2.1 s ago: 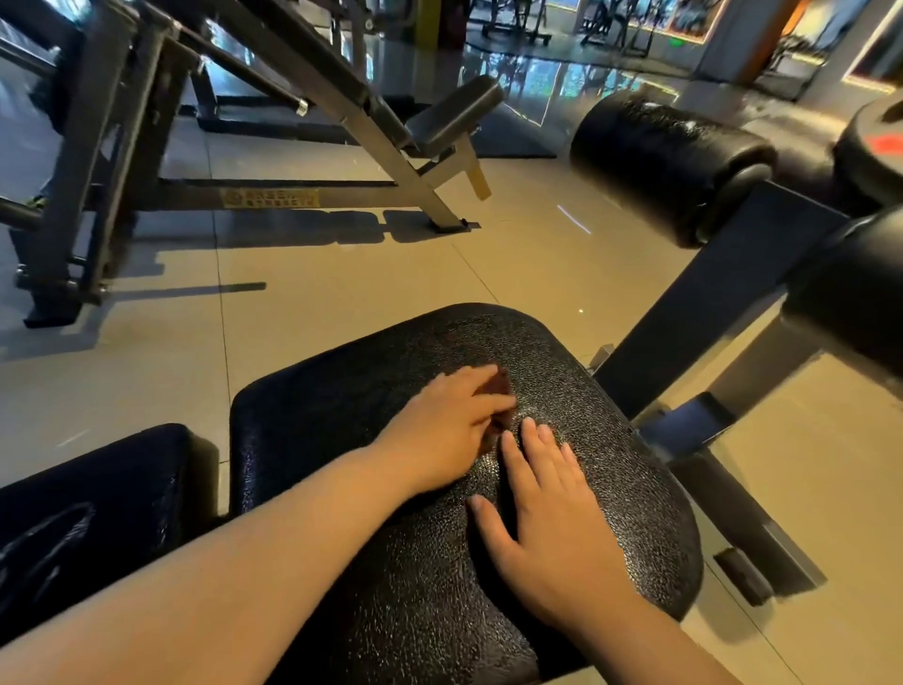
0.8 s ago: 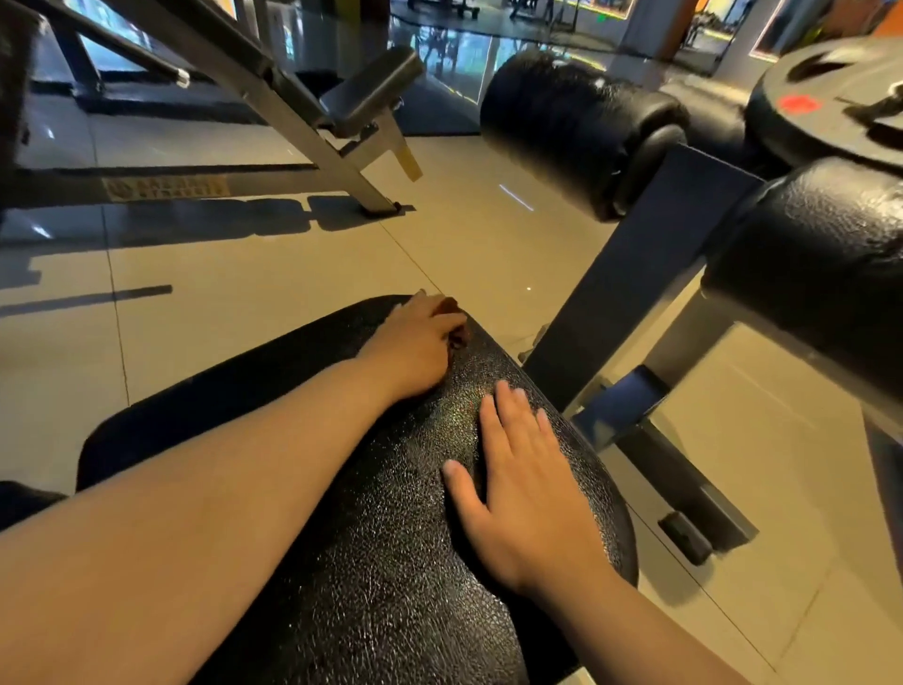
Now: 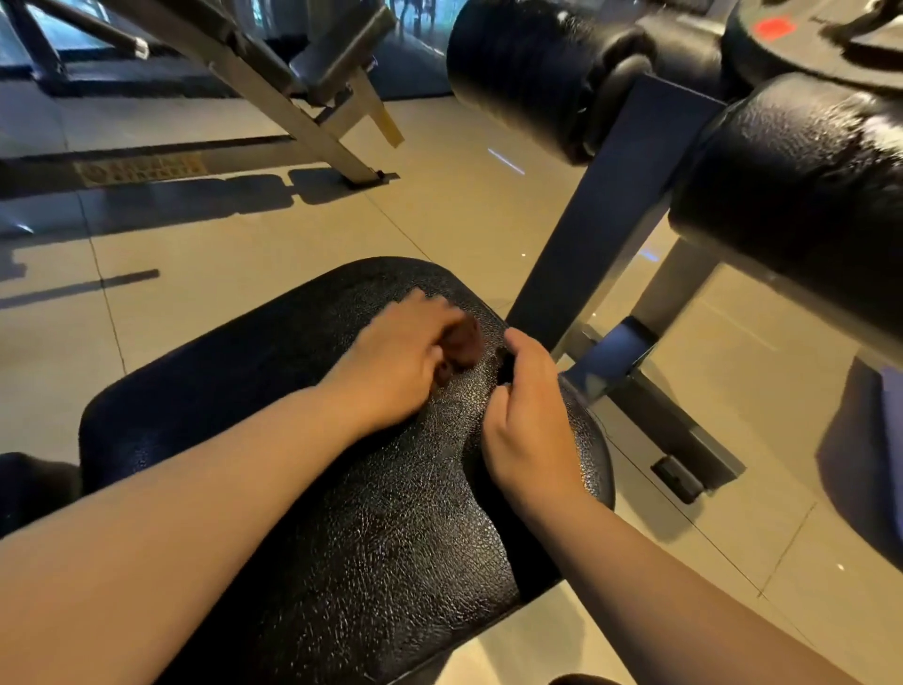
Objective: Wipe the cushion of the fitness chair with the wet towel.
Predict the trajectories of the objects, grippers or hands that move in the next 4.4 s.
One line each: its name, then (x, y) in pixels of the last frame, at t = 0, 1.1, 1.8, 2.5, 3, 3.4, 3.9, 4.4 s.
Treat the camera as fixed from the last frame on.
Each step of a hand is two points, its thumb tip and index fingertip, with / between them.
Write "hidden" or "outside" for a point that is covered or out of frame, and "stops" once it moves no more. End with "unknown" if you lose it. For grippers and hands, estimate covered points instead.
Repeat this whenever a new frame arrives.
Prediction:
small brown towel: (461, 346) (483, 473) (409, 449) (481, 437) (532, 427) (444, 425) (431, 334) (519, 330)
left hand: (437, 344)/(454, 299) (364, 486)/(404, 413) (342, 511)/(378, 448) (410, 479)/(418, 420) (456, 498)/(431, 411) (447, 495)/(427, 411) (442, 375)/(419, 322) (532, 323)/(525, 311)
right hand: (504, 384)/(503, 332) (513, 496)/(487, 436) (407, 474)/(409, 428) (490, 455)/(483, 408) (543, 447)/(533, 389) (458, 435)/(436, 394) (441, 390)/(422, 327) (512, 336)/(516, 283)

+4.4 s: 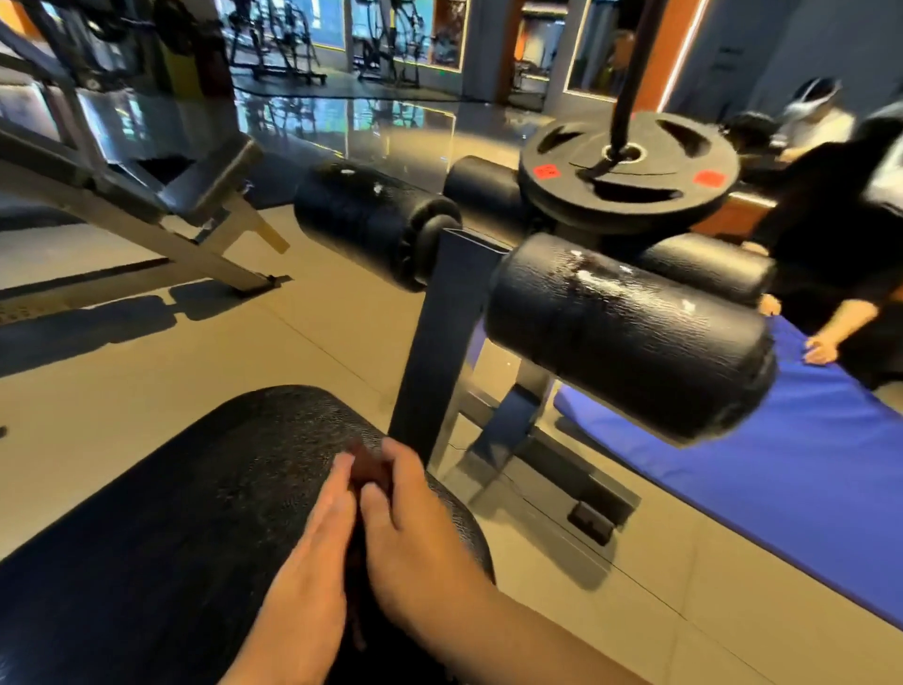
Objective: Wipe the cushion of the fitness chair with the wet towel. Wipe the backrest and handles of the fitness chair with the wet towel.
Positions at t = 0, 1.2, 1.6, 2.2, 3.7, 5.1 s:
small brown towel: (367, 468) (611, 247) (642, 281) (603, 231) (621, 339) (573, 311)
left hand: (370, 466)/(376, 443) (616, 256)/(600, 237) (636, 286)/(645, 262) (600, 235)/(589, 243) (570, 356)/(592, 249) (513, 358)/(530, 291)
right hand: (359, 477)/(362, 422) (641, 269)/(629, 287) (690, 268)/(647, 240) (692, 266)/(653, 234) (602, 315)/(616, 238) (586, 255)/(574, 248)

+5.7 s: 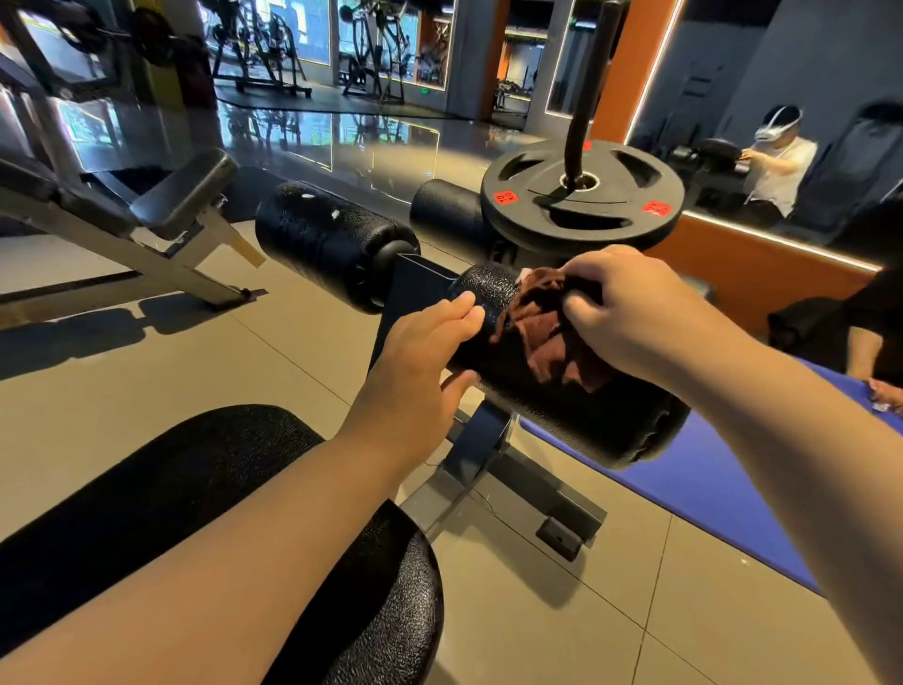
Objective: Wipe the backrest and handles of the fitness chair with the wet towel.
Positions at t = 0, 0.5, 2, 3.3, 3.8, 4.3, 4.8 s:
small brown towel: (550, 328) (515, 333) (577, 330) (322, 345) (374, 271) (327, 270) (343, 232)
left hand: (468, 377)/(477, 312) (499, 341)/(492, 276) (570, 389)/(576, 339) (302, 334)/(316, 311) (357, 265)/(367, 231) (314, 270)/(323, 233) (328, 244)/(352, 214)
right hand: (567, 287)/(551, 282) (519, 314)/(518, 284) (601, 311)/(593, 311) (420, 272)/(467, 247) (467, 363)/(473, 249) (386, 250)/(432, 208) (329, 276)/(372, 224)

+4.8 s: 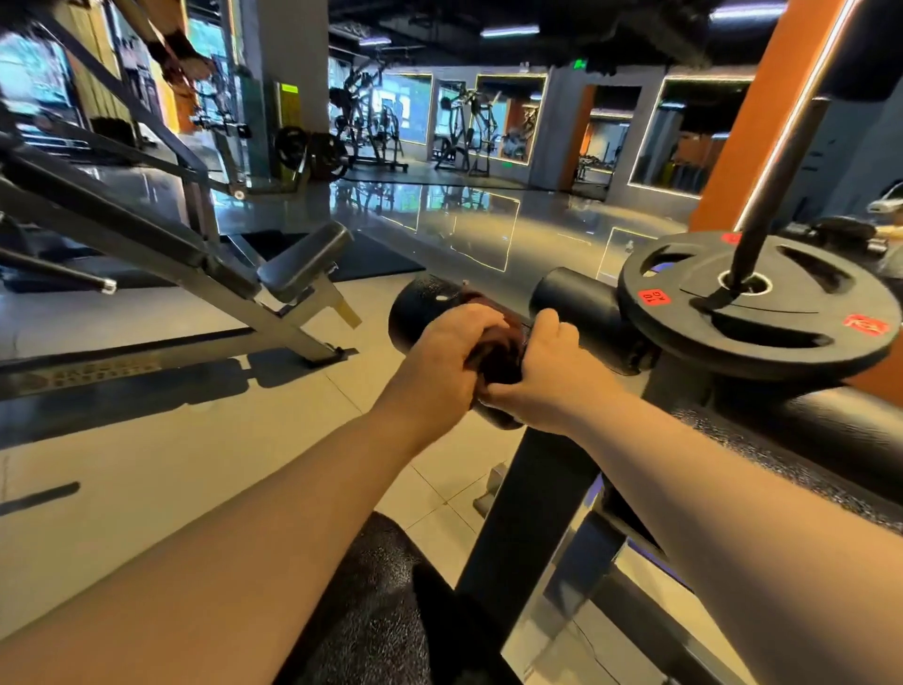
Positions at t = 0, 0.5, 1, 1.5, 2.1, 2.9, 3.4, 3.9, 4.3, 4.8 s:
small brown towel: (497, 345) (458, 299) (431, 284) (445, 283) (476, 304) (449, 275) (488, 287) (516, 312) (449, 300) (447, 297)
left hand: (478, 356)/(509, 325) (461, 313)/(464, 290) (438, 293)/(432, 276) (458, 291)/(459, 281) (486, 326)/(494, 297) (446, 273)/(446, 275) (484, 287)/(489, 288) (509, 321)/(519, 308) (453, 316)/(453, 288) (451, 315)/(452, 288)
right hand: (474, 390)/(522, 332) (469, 393)/(517, 330) (470, 391)/(517, 322) (469, 395)/(515, 323) (473, 398)/(519, 336) (476, 415)/(517, 320) (478, 414)/(515, 321) (476, 405)/(516, 320) (463, 377)/(537, 328) (478, 347)/(541, 328)

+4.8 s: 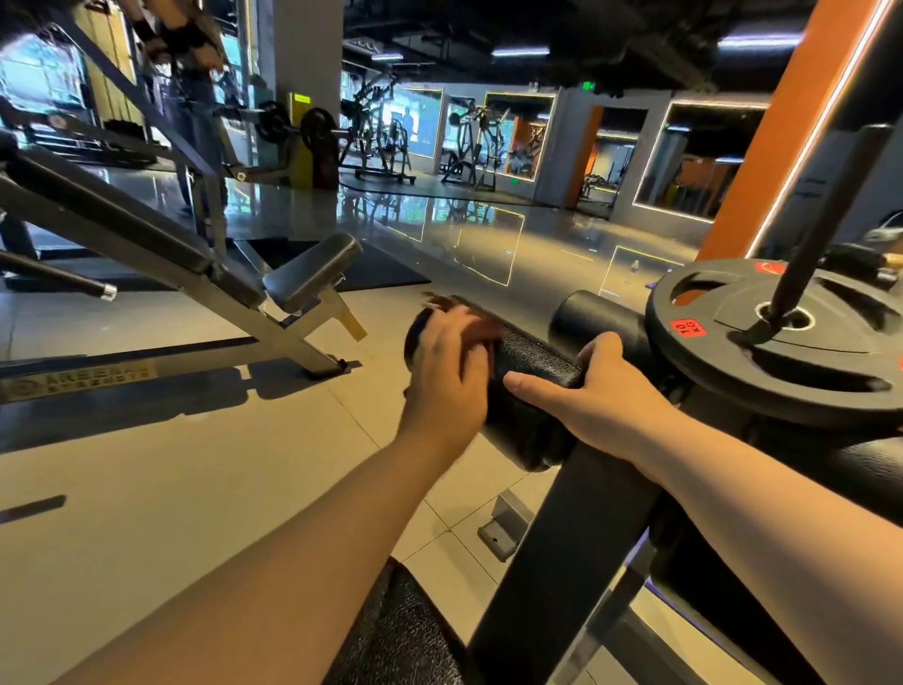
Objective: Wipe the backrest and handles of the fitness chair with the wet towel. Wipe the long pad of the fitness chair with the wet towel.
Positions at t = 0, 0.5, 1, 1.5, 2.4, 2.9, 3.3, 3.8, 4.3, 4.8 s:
small brown towel: (473, 323) (543, 335) (512, 362) (530, 336) (467, 290) (487, 306) (363, 528) outside outside outside
left hand: (477, 343)/(478, 314) (539, 335)/(549, 332) (509, 366)/(520, 338) (525, 347)/(533, 332) (458, 290)/(460, 296) (488, 309)/(493, 303) (352, 494)/(370, 479) outside outside outside
right hand: (508, 381)/(575, 361) (528, 356)/(569, 359) (544, 339)/(563, 355) (533, 353)/(564, 351) (535, 349)/(571, 359) (485, 427)/(540, 354) (479, 452)/(545, 359) outside/(266, 655) outside/(266, 653) outside

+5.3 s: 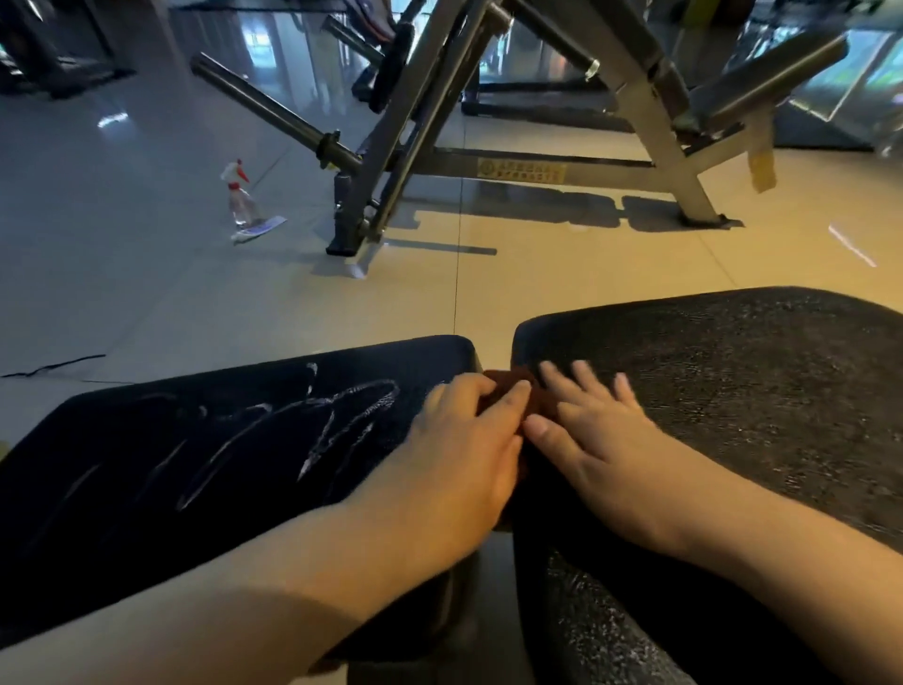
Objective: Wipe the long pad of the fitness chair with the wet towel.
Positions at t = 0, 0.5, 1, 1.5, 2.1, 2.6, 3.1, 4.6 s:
small brown towel: (516, 397) (374, 466) (340, 446) (359, 572) (307, 529) (331, 512) (330, 459) (373, 413)
left hand: (527, 435)/(534, 362) (374, 461)/(368, 392) (375, 478)/(376, 396) (343, 617)/(390, 524) (275, 565)/(322, 471) (292, 535)/(332, 470) (301, 489)/(325, 430) (359, 431)/(368, 385)
right hand: (520, 412)/(507, 367) (416, 448)/(433, 375) (408, 462)/(423, 388) (411, 471)/(424, 398) (388, 489)/(415, 413) (380, 480)/(421, 414) (381, 473)/(420, 421) (399, 438)/(424, 385)

